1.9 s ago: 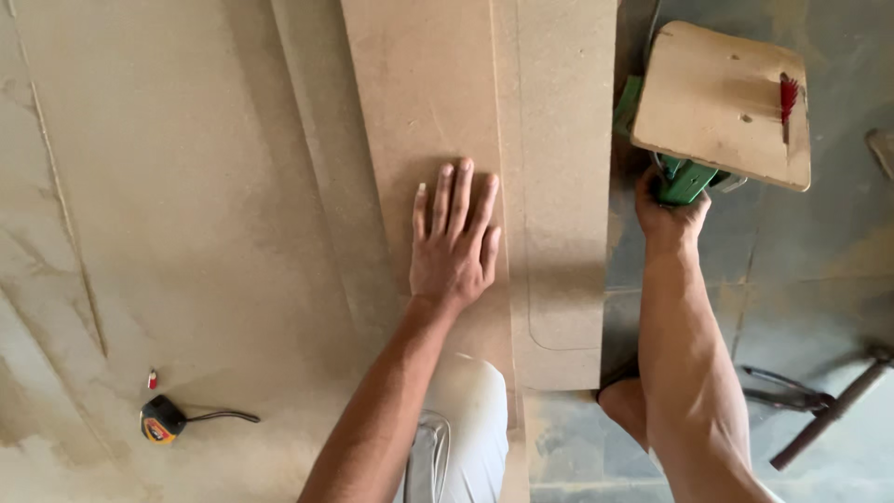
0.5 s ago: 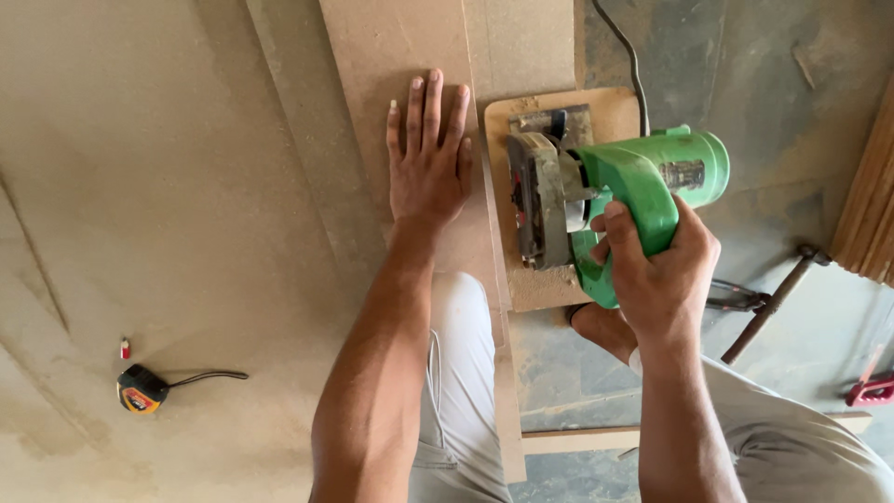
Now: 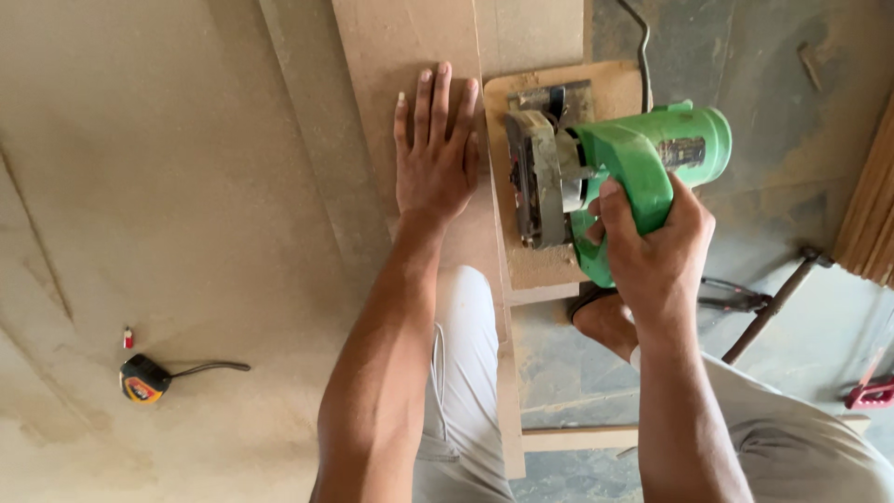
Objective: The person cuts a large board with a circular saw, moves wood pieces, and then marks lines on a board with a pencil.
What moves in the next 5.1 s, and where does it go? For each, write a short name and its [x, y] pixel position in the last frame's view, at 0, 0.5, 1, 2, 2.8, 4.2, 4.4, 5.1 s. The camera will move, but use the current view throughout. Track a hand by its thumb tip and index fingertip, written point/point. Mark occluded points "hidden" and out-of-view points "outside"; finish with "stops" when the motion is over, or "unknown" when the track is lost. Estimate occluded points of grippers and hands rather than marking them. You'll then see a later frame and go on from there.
green circular saw with wooden base plate: [598, 170] [598, 160] [590, 156] [587, 153] [584, 79] [587, 93] [588, 114] [592, 147]
left hand: [473, 132]/[470, 82] [462, 147]/[473, 67] [475, 196]/[468, 76] [476, 191]/[469, 71] [475, 194]/[467, 73] [479, 200]/[467, 61] stops
right hand: [610, 184]/[609, 185] [605, 166]/[602, 175] [597, 170]/[596, 180] [589, 193]/[587, 196] [586, 110]/[586, 124] [585, 123]/[585, 132] [584, 152]/[586, 158] [585, 185]/[585, 182]

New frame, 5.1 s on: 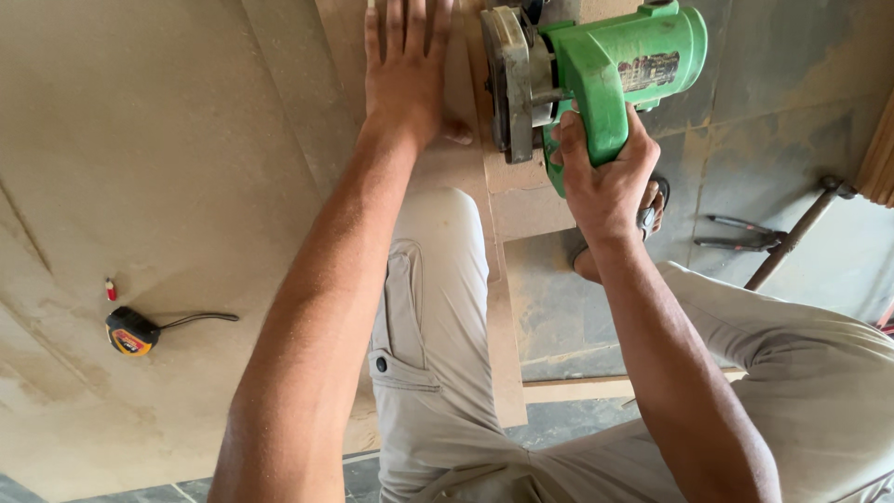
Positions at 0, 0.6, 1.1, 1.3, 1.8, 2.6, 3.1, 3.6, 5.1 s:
green circular saw with wooden base plate: [576, 73] [574, 97] [577, 88] [583, 9] [582, 8] [575, 91] [579, 111] [584, 4] outside
left hand: [468, 146]/outside [469, 146]/outside [468, 148]/outside [468, 146]/outside [469, 146]/outside [469, 146]/outside [399, 74]/outside [464, 134]/outside [442, 46]/outside
right hand: [569, 114]/[570, 113] [567, 146]/[574, 145] [573, 134]/[573, 136] [575, 40]/[574, 39] outside/[570, 1] [564, 138]/[570, 135] [570, 162]/[577, 161] [565, 24]/[569, 36] outside/[572, 9]

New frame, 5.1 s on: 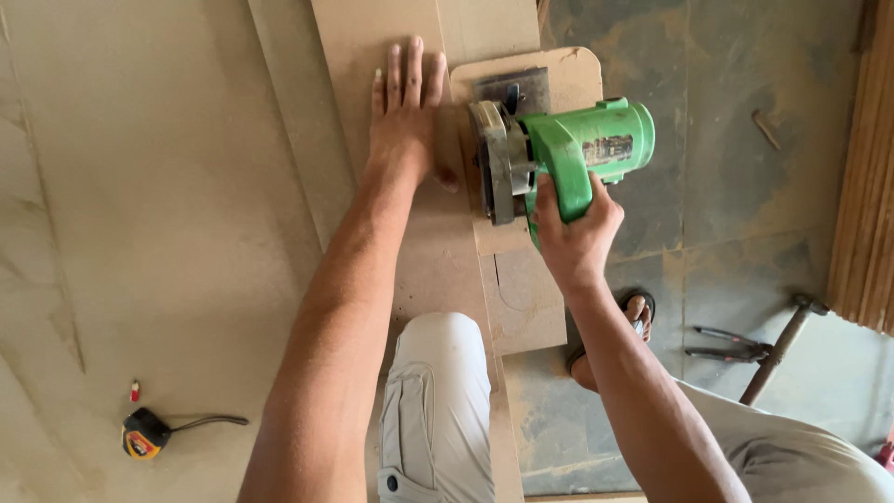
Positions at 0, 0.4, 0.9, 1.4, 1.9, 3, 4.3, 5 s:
green circular saw with wooden base plate: [552, 148] [542, 76] outside outside outside outside outside outside
left hand: [444, 190]/[430, 69] [451, 198]/[438, 59] [451, 194]/[434, 59] [439, 45]/outside outside outside outside outside
right hand: [543, 176]/[549, 185] [535, 92]/[544, 110] outside outside outside outside outside outside

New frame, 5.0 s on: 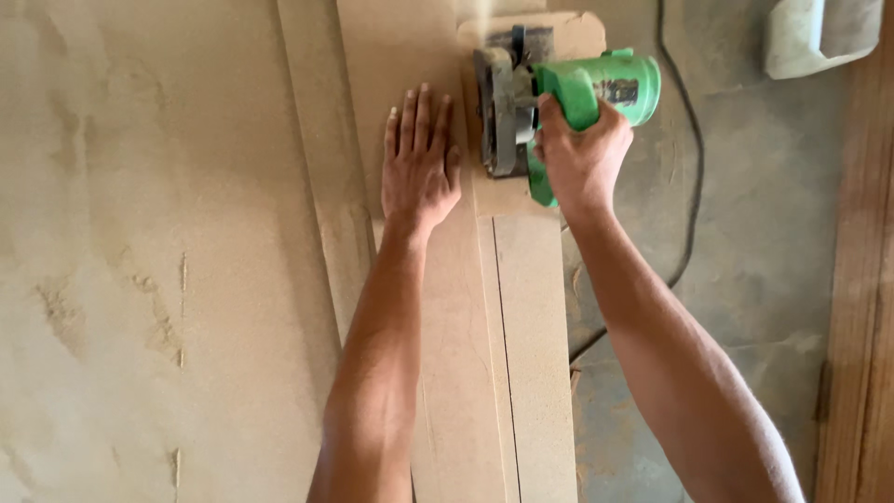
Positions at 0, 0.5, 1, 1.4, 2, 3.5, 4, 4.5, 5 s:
green circular saw with wooden base plate: [559, 103] [556, 60] [556, 78] [548, 110] [537, 21] outside outside outside outside
left hand: [453, 146]/[444, 97] [458, 155]/[446, 105] [451, 177]/[440, 127] [453, 199]/[443, 155] outside outside outside outside outside
right hand: [546, 97]/[545, 117] [544, 52]/[539, 69] [545, 91]/[539, 108] [538, 128]/[540, 137] [521, 54]/[522, 72] outside outside outside outside

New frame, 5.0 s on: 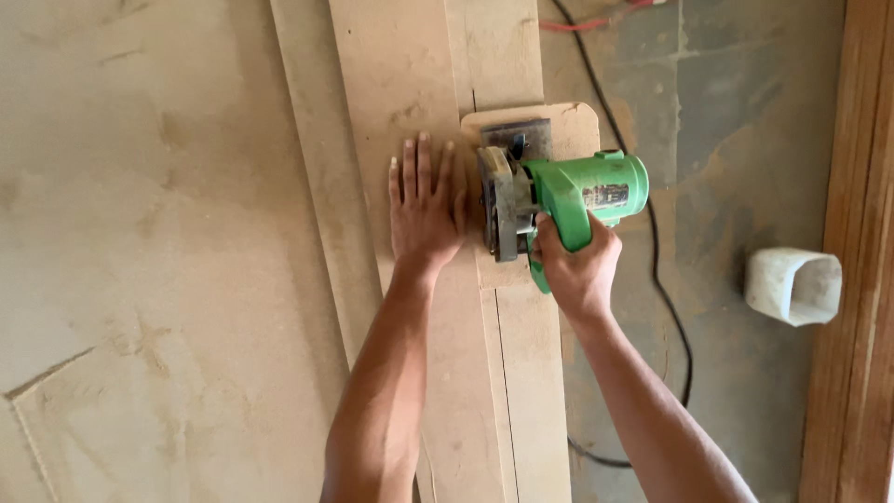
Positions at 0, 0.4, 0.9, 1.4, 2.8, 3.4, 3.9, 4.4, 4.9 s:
green circular saw with wooden base plate: [550, 193] [542, 124] [546, 132] [544, 189] [542, 165] [541, 151] [534, 98] [541, 139] [541, 164]
left hand: [460, 188]/[446, 143] [456, 172]/[445, 127] [456, 171]/[445, 125] [455, 160]/[444, 112] [456, 169]/[441, 121] [455, 174]/[440, 126] stops
right hand: [543, 218]/[541, 226] [532, 127]/[532, 145] [536, 138]/[528, 146] [536, 214]/[533, 227] [538, 188]/[532, 196] [534, 168]/[530, 175] [524, 99]/[520, 114] [533, 150]/[530, 156] [531, 185]/[531, 198]

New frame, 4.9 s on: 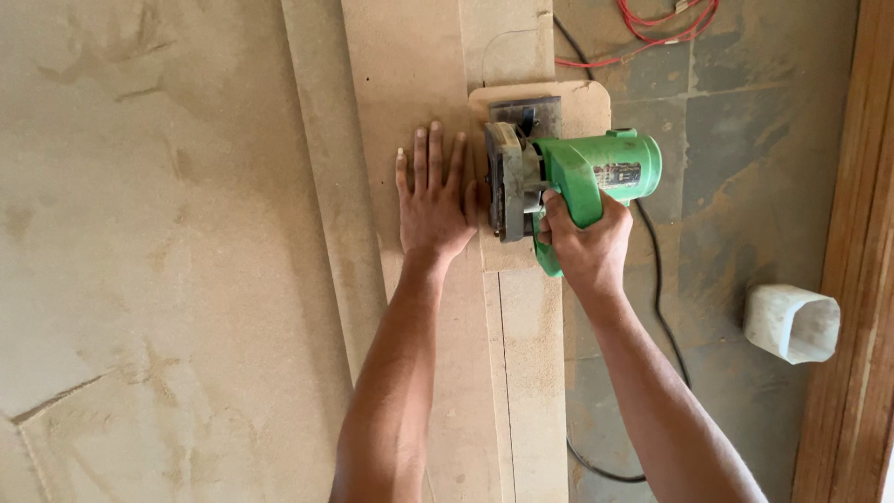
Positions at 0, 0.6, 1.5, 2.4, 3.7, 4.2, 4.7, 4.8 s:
green circular saw with wooden base plate: [560, 173] [556, 100] [557, 206] [557, 208] [581, 139] [660, 269] [709, 286] [709, 292]
left hand: [472, 183]/[459, 134] [474, 190]/[460, 141] [462, 179]/[456, 131] [462, 176]/[454, 131] [469, 225]/[455, 182] [469, 216]/[457, 173] [462, 208]/[451, 167] [460, 208]/[449, 167]
right hand: [549, 194]/[549, 207] [548, 102]/[541, 114] [547, 237]/[544, 244] [551, 221]/[559, 233] [569, 132]/[564, 139] [738, 273]/[713, 281] [727, 333]/[718, 323] [730, 337]/[719, 327]

